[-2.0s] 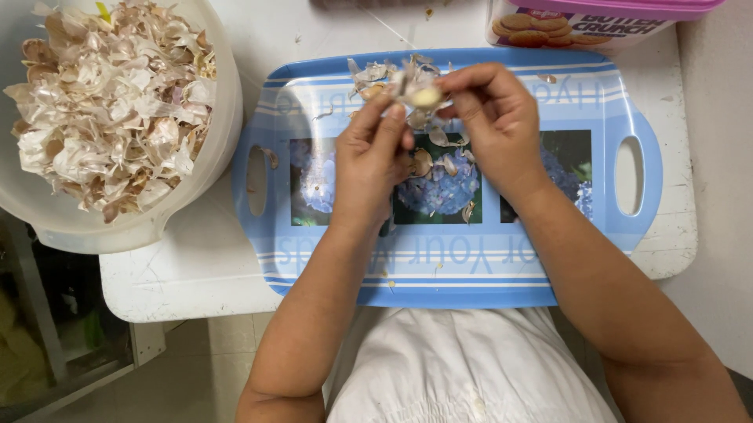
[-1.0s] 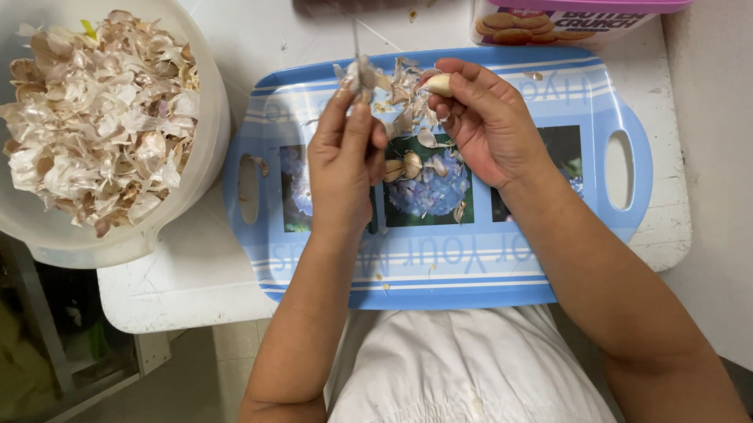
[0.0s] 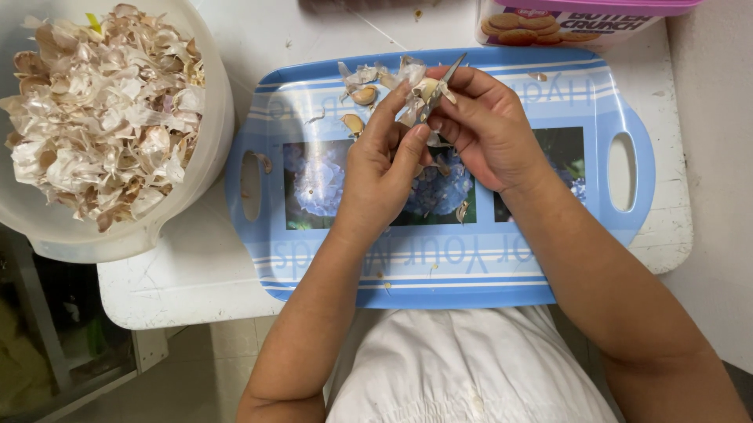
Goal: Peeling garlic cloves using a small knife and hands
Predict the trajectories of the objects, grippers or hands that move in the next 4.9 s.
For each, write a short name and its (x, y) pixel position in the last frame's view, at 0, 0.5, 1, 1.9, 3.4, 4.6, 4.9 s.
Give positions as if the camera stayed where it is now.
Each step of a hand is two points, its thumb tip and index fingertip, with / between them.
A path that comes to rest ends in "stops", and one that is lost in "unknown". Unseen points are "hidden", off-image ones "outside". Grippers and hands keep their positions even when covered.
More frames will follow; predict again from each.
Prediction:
small knife with dark green handle: (414, 134) (413, 131) (408, 132) (395, 127) (418, 139) (385, 120) (399, 127)
plump garlic clove: (432, 90) (435, 94) (432, 94) (426, 87) (444, 95) (440, 104) (443, 93)
left hand: (423, 131)/(413, 82) (422, 129)/(415, 80) (412, 125)/(415, 85) (397, 118)/(399, 81) (429, 137)/(426, 92) (390, 112)/(383, 95) (407, 123)/(398, 77)
right hand: (442, 97)/(431, 77) (432, 110)/(436, 80) (433, 108)/(438, 81) (447, 94)/(444, 74) (453, 87)/(445, 80) (443, 99)/(428, 81) (447, 92)/(437, 77)

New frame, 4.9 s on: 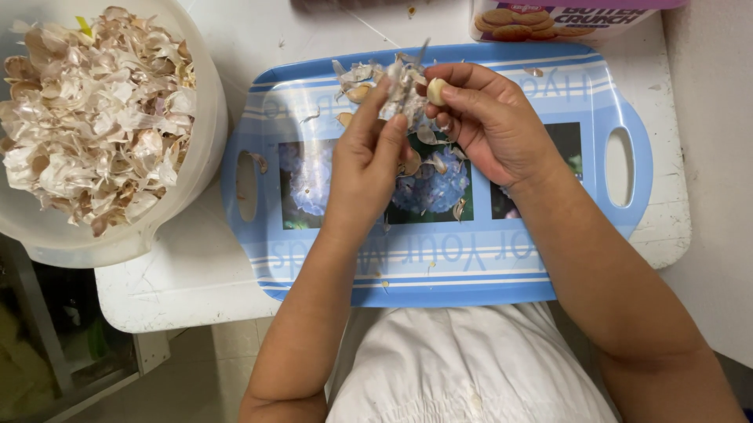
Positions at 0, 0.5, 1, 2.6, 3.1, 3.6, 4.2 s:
small knife with dark green handle: (393, 127) (410, 135) (389, 125) (409, 132) (419, 132) (340, 120) (322, 121)
left hand: (400, 122)/(392, 76) (421, 133)/(411, 84) (397, 122)/(394, 85) (411, 126)/(413, 84) (422, 132)/(421, 87) (332, 109)/(310, 67) (309, 108)/(292, 68)
right hand: (441, 90)/(431, 76) (445, 94)/(431, 75) (443, 90)/(430, 71) (456, 92)/(455, 44) (454, 93)/(454, 42) outside (363, 108)/(351, 102)

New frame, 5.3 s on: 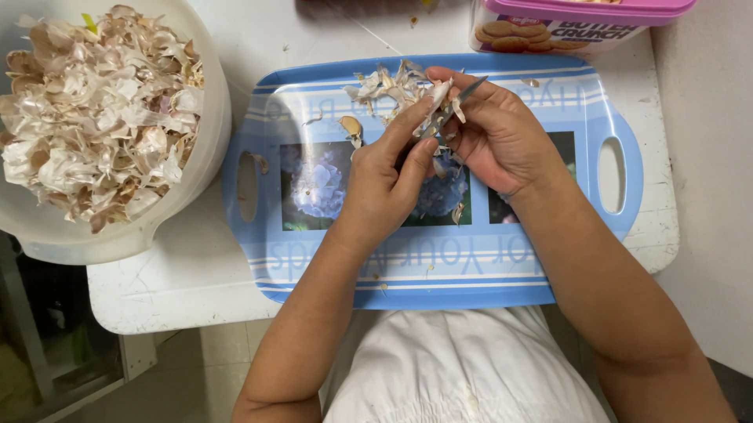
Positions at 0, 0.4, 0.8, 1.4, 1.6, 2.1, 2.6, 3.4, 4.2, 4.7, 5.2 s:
small knife with dark green handle: (419, 141) (413, 140) (414, 133) (385, 122) (376, 120) (420, 136) (418, 137) (385, 122) (412, 134) stops
slender garlic clove: (447, 103) (442, 102) (432, 100) (428, 124) (436, 110) (445, 92) (443, 99) (429, 127) (436, 103) (438, 104) (443, 101)
left hand: (430, 144)/(435, 94) (428, 142)/(431, 105) (416, 132)/(421, 109) (393, 116)/(393, 93) (382, 115)/(378, 83) (429, 141)/(426, 95) (420, 139)/(429, 100) (392, 118)/(390, 87) (417, 134)/(411, 92) (418, 134)/(417, 97) (420, 136)/(417, 95)
right hand: (448, 100)/(434, 74) (443, 101)/(427, 80) (439, 103)/(425, 78) (431, 126)/(415, 107) (439, 115)/(425, 93) (449, 99)/(438, 73) (443, 107)/(433, 84) (434, 130)/(423, 104) (433, 111)/(427, 92) (428, 115)/(426, 92) (435, 108)/(435, 91)

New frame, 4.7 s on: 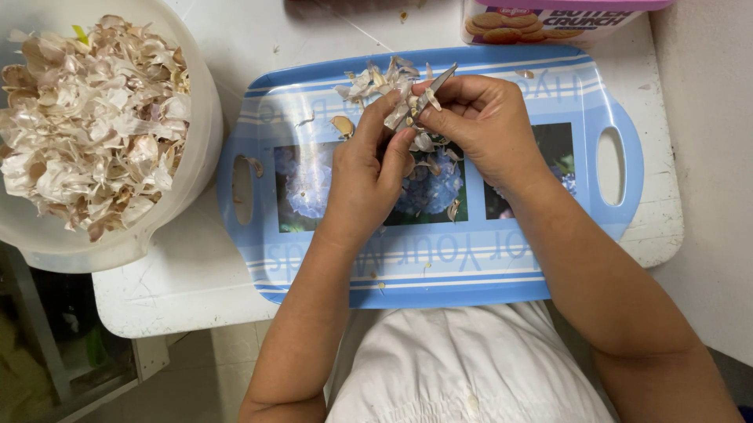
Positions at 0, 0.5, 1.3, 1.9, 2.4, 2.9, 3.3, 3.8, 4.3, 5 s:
right hand: (417, 113)/(414, 89) (423, 105)/(422, 88) (426, 104)/(418, 84) (427, 103)/(421, 86) (421, 107)/(418, 85) (426, 103)/(420, 79) (432, 99)/(427, 74) (422, 108)/(428, 83) (426, 105)/(434, 98) (428, 105)/(430, 93)

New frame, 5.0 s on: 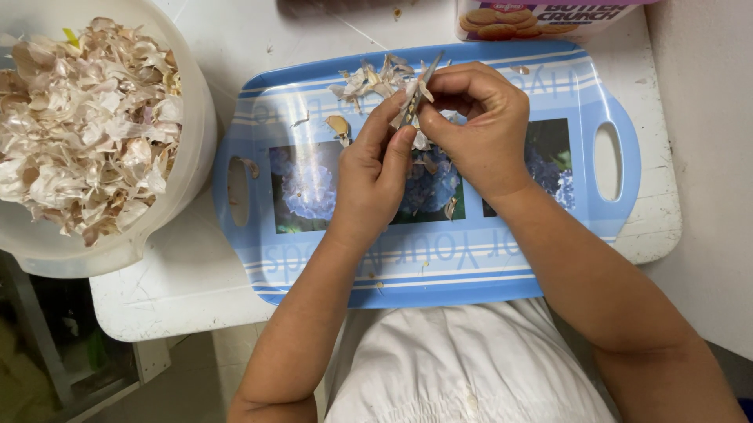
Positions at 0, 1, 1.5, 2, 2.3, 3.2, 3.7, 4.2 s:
small knife with dark green handle: (404, 129) (378, 123) (402, 134) (384, 127) (402, 134) (404, 133) (399, 130) (396, 127)
slender garlic clove: (421, 93) (430, 73) (423, 82) stops
left hand: (408, 133)/(409, 92) (387, 127)/(373, 79) (407, 134)/(398, 83) (390, 123)/(390, 84) (408, 134)/(398, 83) (408, 133)/(399, 83) (405, 131)/(404, 90) (401, 128)/(392, 82)
right hand: (422, 102)/(424, 90) (433, 82)/(437, 56) (427, 91)/(438, 72) (427, 88)/(429, 66) (429, 89)/(433, 68) (426, 88)/(430, 68) (424, 92)/(432, 70) (428, 87)/(426, 63)

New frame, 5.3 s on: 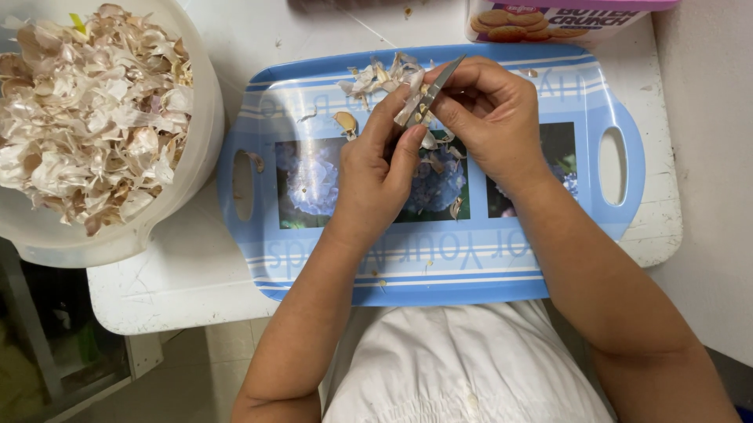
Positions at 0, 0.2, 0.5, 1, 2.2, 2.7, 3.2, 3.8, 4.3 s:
small knife with dark green handle: (409, 130) (410, 131) (405, 125) (399, 124) (384, 120) (383, 120) (367, 111) (351, 115) (406, 128)
slender garlic clove: (428, 94) (428, 93) (427, 94) (425, 88) (434, 85) (463, 62) hidden hidden hidden
small tan garlic clove: hidden hidden hidden hidden (410, 160) (410, 160) (410, 160) (420, 136) (424, 98)
left hand: (418, 132)/(412, 89) (419, 133)/(413, 91) (412, 127)/(413, 92) (404, 121)/(407, 94) (388, 112)/(385, 82) (387, 114)/(377, 73) (371, 107)/(369, 72) (353, 103)/(349, 78) (413, 131)/(402, 86)
right hand: (428, 98)/(429, 82) (430, 98)/(428, 82) (429, 101)/(432, 90) (426, 96)/(428, 77) (432, 91)/(434, 76) (470, 66)/(465, 45) outside (412, 149)/(398, 130) (421, 104)/(421, 85)

